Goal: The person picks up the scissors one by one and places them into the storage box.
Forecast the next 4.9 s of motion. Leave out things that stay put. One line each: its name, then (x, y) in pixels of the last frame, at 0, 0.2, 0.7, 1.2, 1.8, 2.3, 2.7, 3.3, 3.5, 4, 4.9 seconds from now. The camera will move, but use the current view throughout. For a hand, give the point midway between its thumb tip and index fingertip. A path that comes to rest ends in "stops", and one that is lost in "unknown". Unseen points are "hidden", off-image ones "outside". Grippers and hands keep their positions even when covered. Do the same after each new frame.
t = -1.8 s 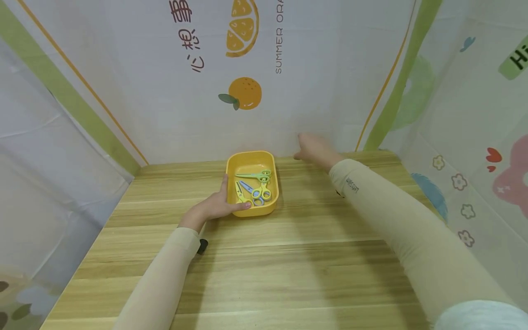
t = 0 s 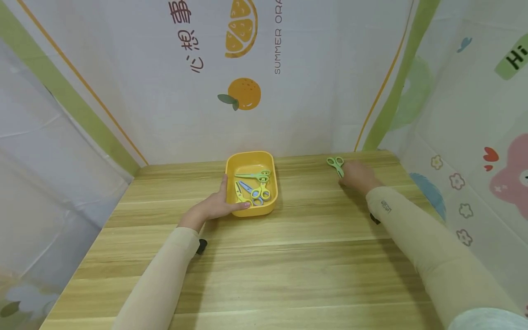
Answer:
light green scissors: (338, 168) (338, 168) (326, 173) (320, 190) stops
right hand: (341, 181) (341, 181) (340, 186) (334, 187) (330, 188) (332, 201) stops

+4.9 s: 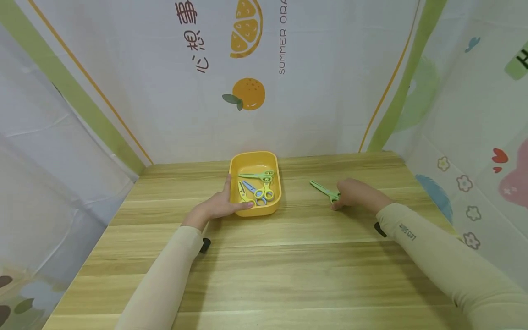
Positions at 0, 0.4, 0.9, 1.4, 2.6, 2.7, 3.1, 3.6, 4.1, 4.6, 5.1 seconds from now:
light green scissors: (327, 192) (327, 192) (327, 191) (327, 192) (327, 192) (327, 192) (327, 191) (324, 184) (312, 169) (288, 160) (265, 159)
right hand: (334, 204) (334, 204) (334, 205) (334, 205) (335, 205) (335, 204) (338, 201) (333, 185) (318, 172) (295, 160) (272, 158)

